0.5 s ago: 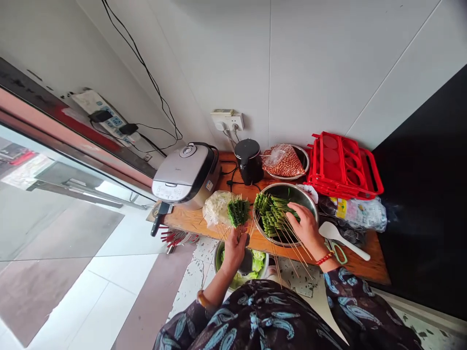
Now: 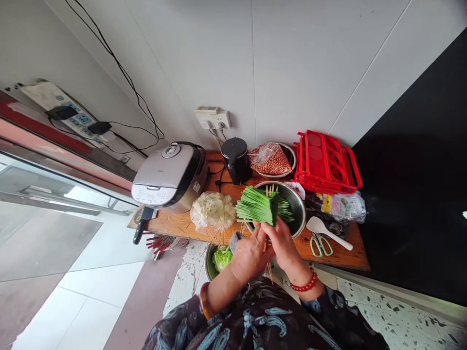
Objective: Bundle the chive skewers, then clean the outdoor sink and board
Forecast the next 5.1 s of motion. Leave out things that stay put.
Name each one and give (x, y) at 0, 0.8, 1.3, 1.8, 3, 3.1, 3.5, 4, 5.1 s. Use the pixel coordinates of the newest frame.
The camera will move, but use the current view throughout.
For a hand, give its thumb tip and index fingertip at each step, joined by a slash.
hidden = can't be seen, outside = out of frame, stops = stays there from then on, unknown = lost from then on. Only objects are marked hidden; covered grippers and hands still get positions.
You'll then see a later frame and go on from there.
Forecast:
bundle of chive skewers: (258, 207) (275, 204) (269, 206) stops
right hand: (262, 222)/(259, 214) (278, 215)/(283, 202) (293, 203)/(290, 194) (279, 195)/(274, 191) (267, 215)/(272, 195) (266, 215)/(270, 196) (269, 214)/(270, 193) (320, 205)/(313, 196) (263, 324)/(261, 317)

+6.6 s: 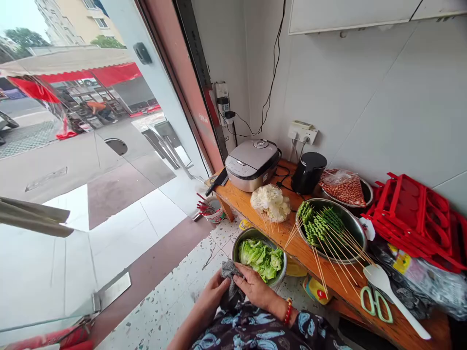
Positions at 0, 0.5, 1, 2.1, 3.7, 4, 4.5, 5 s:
grey cleaning cloth: (231, 280) (166, 270) (95, 284) (64, 218) (115, 139) (126, 131) (133, 119) (145, 116)
left hand: (234, 275)/(238, 267) (147, 264)/(155, 261) (83, 281)/(104, 271) unknown

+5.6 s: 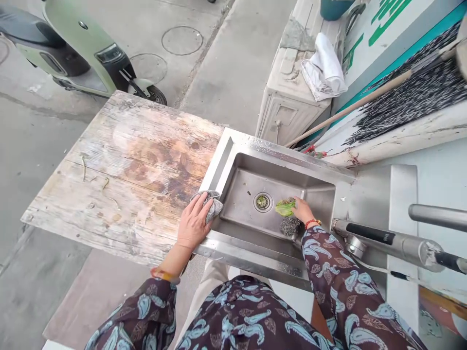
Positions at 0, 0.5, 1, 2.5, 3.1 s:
grey cleaning cloth: (210, 205) (209, 205) (209, 204) (193, 220) (204, 210)
green lettuce leaf scrap: (285, 207) (269, 210) (266, 200) (251, 216) (258, 207)
left hand: (211, 218)/(214, 201) (211, 217)/(213, 200) (210, 218)/(212, 201) (199, 238)/(197, 216) (202, 224)/(207, 205)
right hand: (293, 208)/(294, 198) (272, 208)/(271, 203) (246, 191)/(241, 182) (236, 224)/(234, 215) (250, 221)/(255, 212)

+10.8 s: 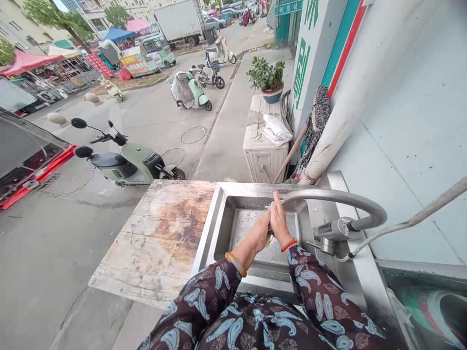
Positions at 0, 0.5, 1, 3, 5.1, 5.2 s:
grey cleaning cloth: (270, 226) (272, 219) (273, 219) (269, 216) (268, 220) (268, 219)
left hand: (276, 214)/(280, 209) (276, 213)/(280, 210) (275, 214)/(278, 210) (265, 208)/(269, 208) (273, 229)/(278, 224) (271, 227)/(276, 224)
right hand: (272, 205)/(272, 194) (273, 202)/(273, 191) (273, 202)/(273, 191) (280, 200)/(268, 203) (279, 208)/(271, 201) (280, 209)/(271, 205)

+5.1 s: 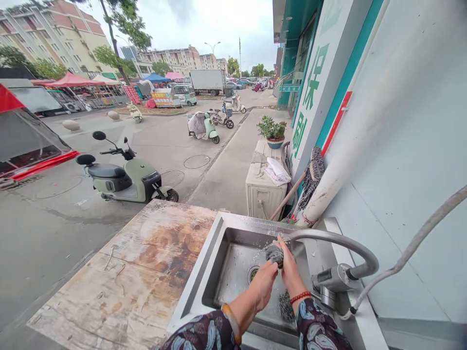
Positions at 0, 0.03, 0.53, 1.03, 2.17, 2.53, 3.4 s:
left hand: (280, 264)/(284, 260) (278, 262)/(282, 260) (267, 246)/(270, 242) (280, 258)/(282, 256) (252, 233)/(253, 240) (280, 246)/(287, 248) (279, 249)/(284, 252)

